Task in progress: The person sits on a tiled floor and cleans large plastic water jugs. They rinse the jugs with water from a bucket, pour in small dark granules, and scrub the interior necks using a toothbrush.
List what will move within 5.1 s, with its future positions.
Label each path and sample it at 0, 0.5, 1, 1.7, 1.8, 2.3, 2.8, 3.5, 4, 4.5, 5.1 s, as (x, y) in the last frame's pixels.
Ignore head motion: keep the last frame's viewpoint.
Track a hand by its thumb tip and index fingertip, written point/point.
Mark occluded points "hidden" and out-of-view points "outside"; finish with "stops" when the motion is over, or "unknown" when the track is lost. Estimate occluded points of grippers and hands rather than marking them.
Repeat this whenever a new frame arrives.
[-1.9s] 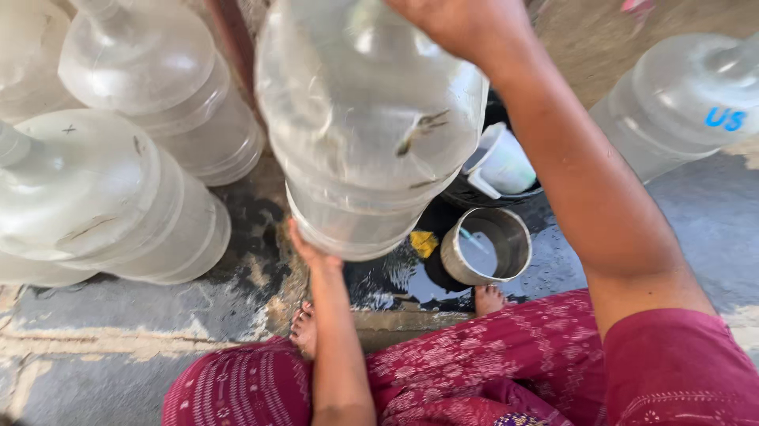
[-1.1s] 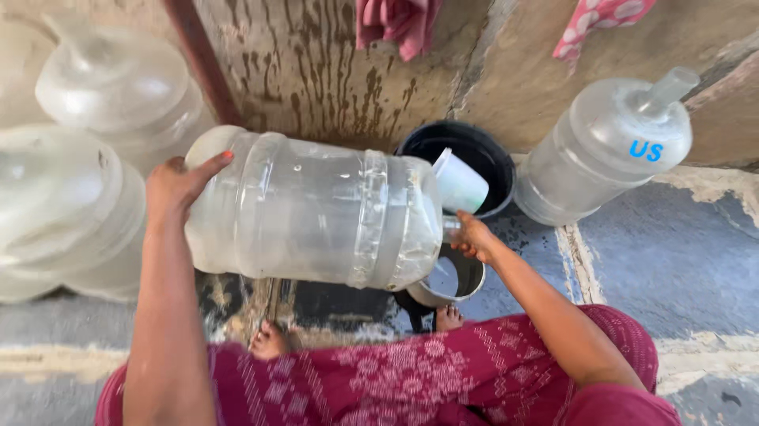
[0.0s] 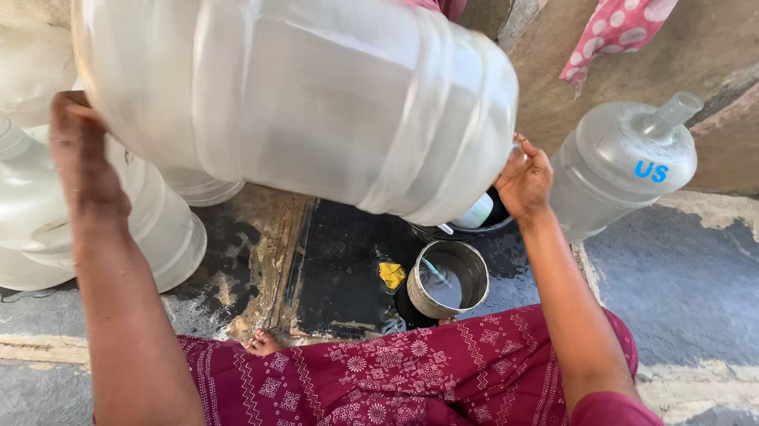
clear plastic water jug with dark scuff marks: (302, 89) (329, 231) (335, 121) (324, 99) (331, 107) (344, 188) (341, 164) (342, 109) (354, 201) (362, 154) (358, 99)
left hand: (108, 121)/(101, 113) (241, 169)/(197, 185) (208, 146)/(163, 105) (128, 137)/(136, 120) (172, 155)/(146, 113) (237, 159)/(210, 165) (246, 155)/(199, 143) (184, 152)/(145, 106) (252, 166)/(224, 173) (244, 158)/(213, 149) (175, 154)/(140, 109)
right hand: (519, 154)/(502, 150) (460, 216)/(446, 234) (521, 150)/(498, 151) (540, 143)/(517, 135) (528, 149)/(503, 140) (500, 172)/(483, 190) (507, 168)/(487, 177) (527, 152)/(509, 143) (502, 174)/(487, 198) (528, 160)/(506, 172) (574, 140)/(548, 123)

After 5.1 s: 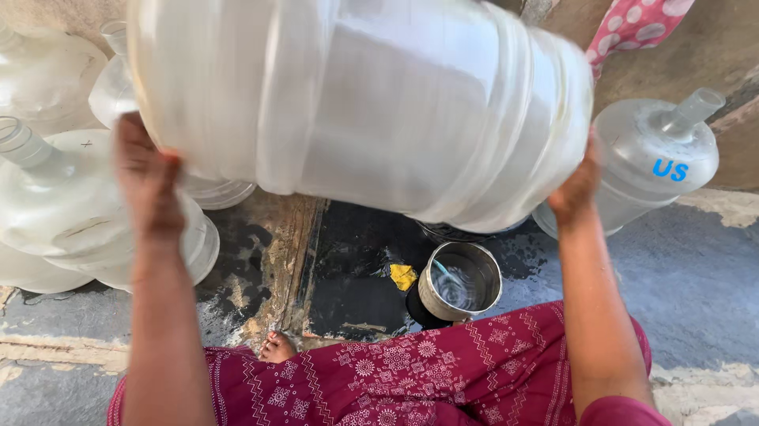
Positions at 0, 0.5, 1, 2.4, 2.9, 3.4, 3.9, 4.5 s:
clear plastic water jug with dark scuff marks: (362, 101) (349, 218) (448, 101) (502, 110) (635, 113) (571, 68) (521, 104) (513, 73)
left hand: (182, 159)/(149, 116) (262, 174)/(225, 188) (414, 109)/outside (453, 204)/(446, 196) (503, 204)/(498, 193) (516, 180)/(515, 166) (487, 198)/(482, 192) (435, 178)/(442, 172)
right hand: (583, 137)/(556, 120) (484, 210)/(478, 228) (450, 188)/(420, 191) (471, 207)/(455, 198) (527, 204)/(512, 188) (523, 193)/(511, 177) (499, 187)/(485, 173) (487, 164)/(491, 148)

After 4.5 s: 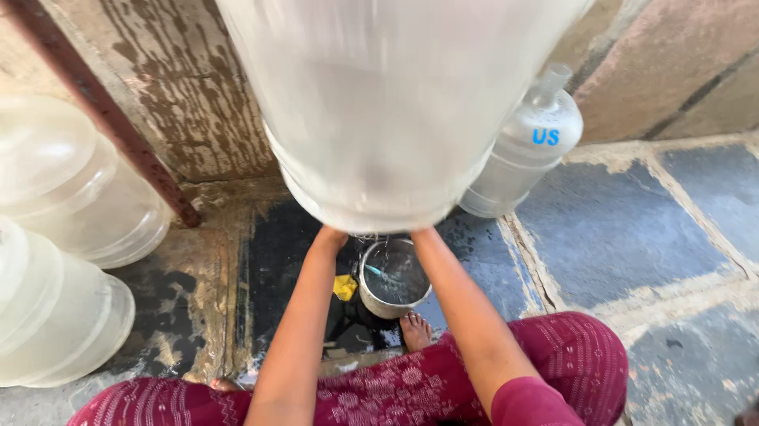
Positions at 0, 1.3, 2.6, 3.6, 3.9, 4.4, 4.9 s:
clear plastic water jug with dark scuff marks: (391, 83) (389, 48) (399, 117) (404, 109) (392, 25) (356, 67) (285, 74)
left hand: (345, 192)/(352, 184) (291, 236)/(306, 223) (390, 238)/(387, 226) (357, 214)/(376, 210) (359, 206)/(379, 201) (268, 200)/(275, 202) (217, 176)/(246, 157)
right hand: (388, 169)/(390, 154) (327, 191)/(329, 185) (375, 188)/(384, 175) (375, 176)/(387, 154) (371, 143)/(388, 119) (382, 208)/(388, 179) unknown

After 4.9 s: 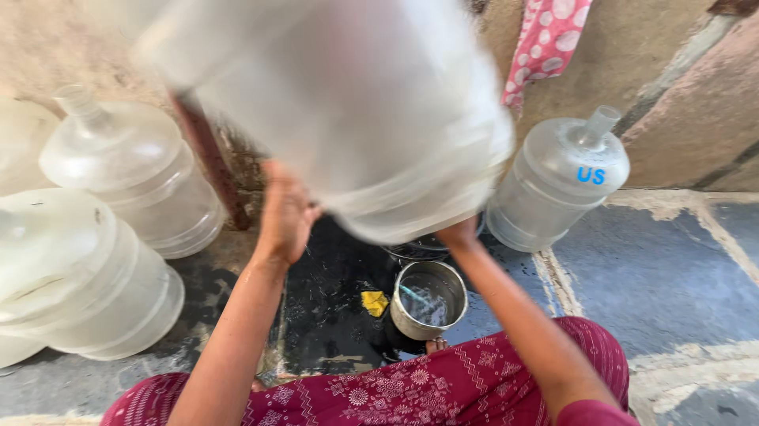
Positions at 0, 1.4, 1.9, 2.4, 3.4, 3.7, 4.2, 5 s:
clear plastic water jug with dark scuff marks: (350, 89) (234, 111) (291, 100) (357, 87) (434, 88) (378, 113) (448, 117) (366, 105)
left hand: (281, 170)/(305, 158) (156, 162)/(207, 128) (166, 151)/(215, 125) (234, 147)/(257, 127) (242, 157)/(273, 114) (200, 151)/(231, 132) (270, 152)/(276, 121) (215, 161)/(226, 124)

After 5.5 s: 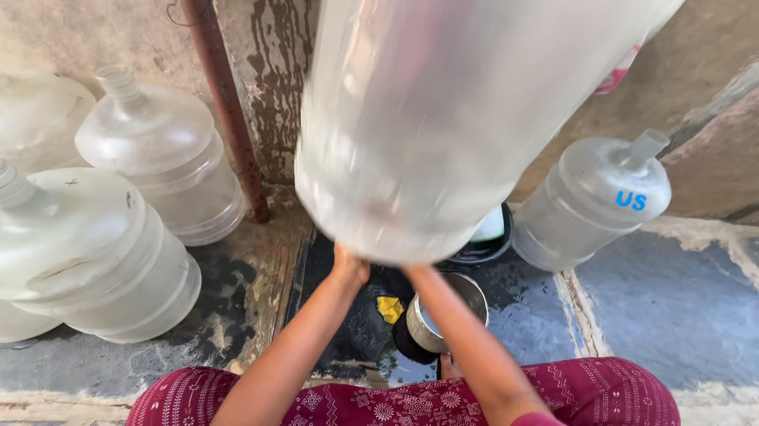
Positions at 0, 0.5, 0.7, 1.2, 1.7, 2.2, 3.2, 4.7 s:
clear plastic water jug with dark scuff marks: (445, 106) (487, 104) (615, 170) (739, 241) (758, 256) (680, 236) (604, 210) (601, 145)
clear plastic water jug with blue US lettering: (593, 201) (593, 201) (593, 201) (593, 201) (593, 201) (593, 201) (618, 150) (600, 195)
left hand: (348, 204)/(375, 207) (334, 191)/(351, 190) (359, 167)/(344, 163) (686, 210)/(689, 163) (647, 228)/(665, 195) (622, 232)/(650, 194) (415, 247)/(425, 220) (474, 212)/(482, 194)
right hand: (371, 221)/(379, 193) (403, 236)/(411, 208) (508, 243)/(541, 227) (685, 321)/(711, 339) (593, 240)/(653, 237) (611, 240)/(639, 236) (553, 276)/(530, 266) (519, 209)/(514, 210)

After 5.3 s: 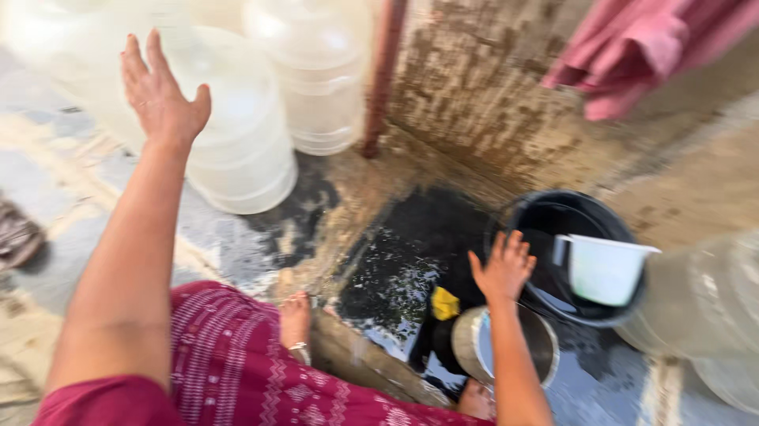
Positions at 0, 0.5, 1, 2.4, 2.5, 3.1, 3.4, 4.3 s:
clear plastic water jug marked with a small X: (219, 124) (163, 150) (250, 222) (346, 227) (347, 226) (353, 247) (366, 244) (383, 265)
handful of small dark granules: hidden hidden hidden hidden hidden (478, 284) (476, 275) (493, 279)
left hand: (206, 92)/(153, 36) (151, 87)/(123, 83) (220, 193)/(191, 187) (357, 210)/(333, 204) (360, 214)/(337, 208) (393, 239)/(373, 192) (417, 251)/(396, 198) (446, 281)/(435, 228)
right hand: (471, 254)/(504, 230) (451, 259)/(479, 221) (430, 236)/(433, 218) (435, 301)/(442, 289) (440, 291)/(434, 289) (491, 258)/(486, 264) (487, 258)/(481, 254) (512, 269)/(509, 264)

